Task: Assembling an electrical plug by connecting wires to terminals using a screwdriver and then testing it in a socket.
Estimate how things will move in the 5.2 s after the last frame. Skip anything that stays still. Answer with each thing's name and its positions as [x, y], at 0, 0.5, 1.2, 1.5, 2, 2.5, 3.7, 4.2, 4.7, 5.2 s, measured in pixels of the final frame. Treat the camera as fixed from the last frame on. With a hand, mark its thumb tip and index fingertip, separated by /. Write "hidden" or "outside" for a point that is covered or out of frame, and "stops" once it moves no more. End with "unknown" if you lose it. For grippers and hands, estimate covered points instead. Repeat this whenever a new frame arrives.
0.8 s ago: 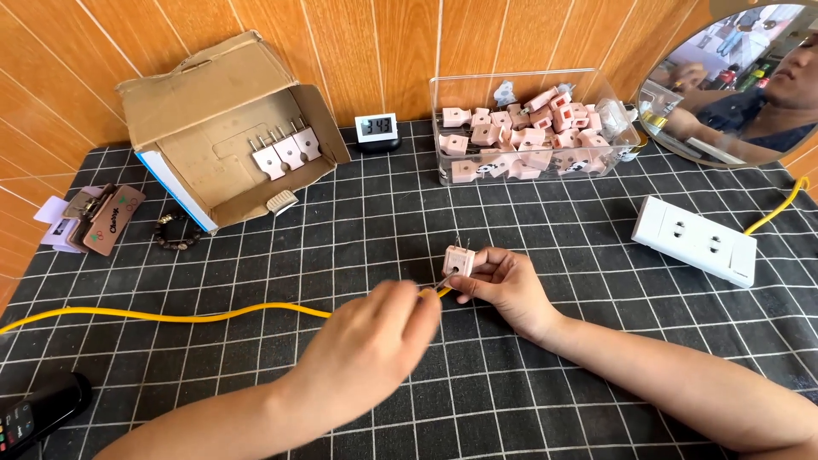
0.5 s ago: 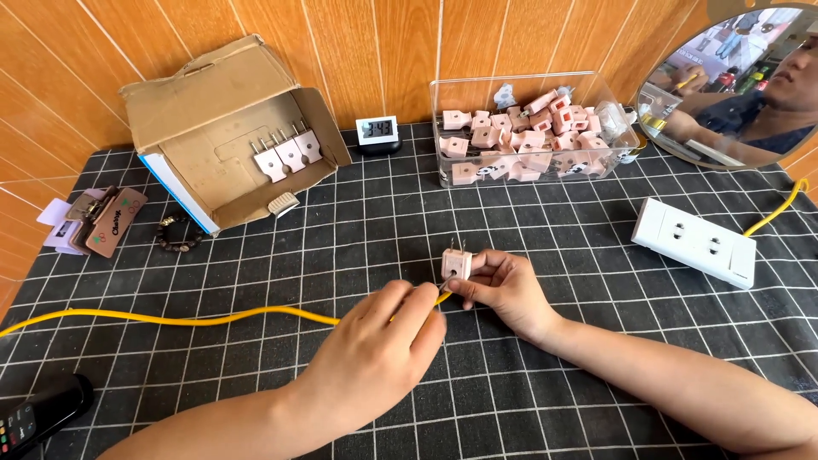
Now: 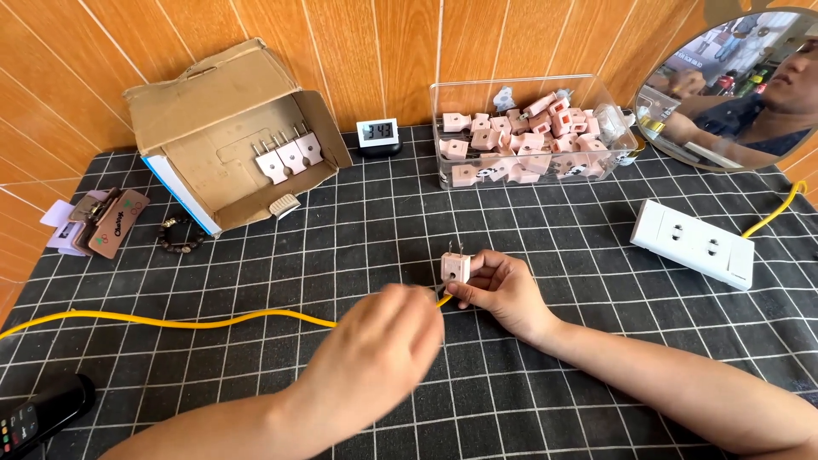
pink plug with yellow cord: [455, 267] [453, 271] [453, 270] [453, 269] [455, 267] [452, 271] [449, 275] [451, 274] [464, 266] [482, 278]
yellow and blue screwdriver: [431, 293] [418, 295] [426, 291] [411, 290] [425, 289] [428, 292] [419, 288] [406, 298] [384, 217] [361, 227]
left hand: [404, 327]/[432, 306] [429, 312]/[406, 298] [413, 316]/[425, 300] [420, 299]/[389, 308] [397, 306]/[416, 293] [422, 316]/[420, 330] [419, 294]/[407, 266] [421, 307]/[434, 265] [377, 223]/[380, 212] [471, 380]/[478, 380]
right hand: [453, 291]/[461, 280] [449, 292]/[460, 284] [449, 289]/[461, 283] [450, 286]/[462, 282] [452, 283]/[460, 279] [449, 288]/[457, 282] [447, 293]/[455, 286] [446, 293]/[455, 288] [450, 285]/[443, 258] [464, 290]/[470, 288]

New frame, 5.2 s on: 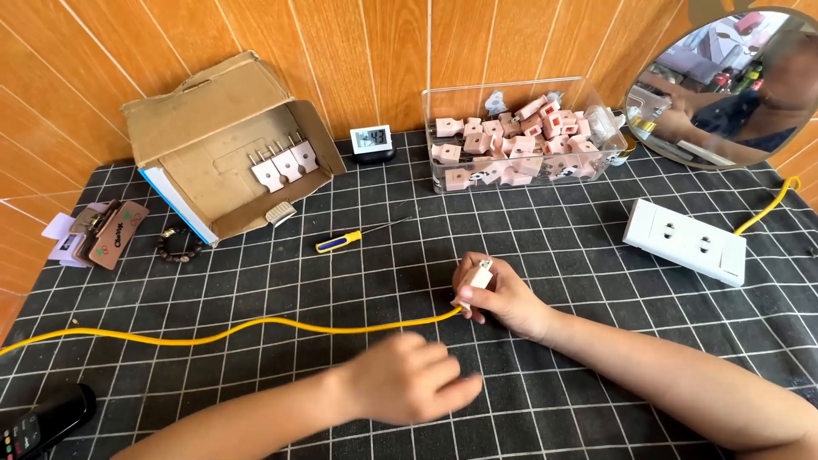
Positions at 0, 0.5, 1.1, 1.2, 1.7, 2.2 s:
pink plug with yellow cord: [476, 280] [465, 345] [439, 297] [438, 297] [408, 278] [414, 277]
white power strip: [685, 241] [685, 241] [677, 235] [672, 237] [434, 294] [435, 283]
left hand: [465, 381]/[473, 380] [458, 363]/[464, 328] [436, 313]/[442, 284] [435, 314]/[443, 285] [404, 286]/[407, 260] [422, 289]/[417, 274]
right hand: [457, 292]/[464, 290] [458, 319]/[456, 343] [663, 270]/[689, 202] [662, 274]/[676, 211] [430, 338]/[416, 264] [438, 336]/[432, 255]

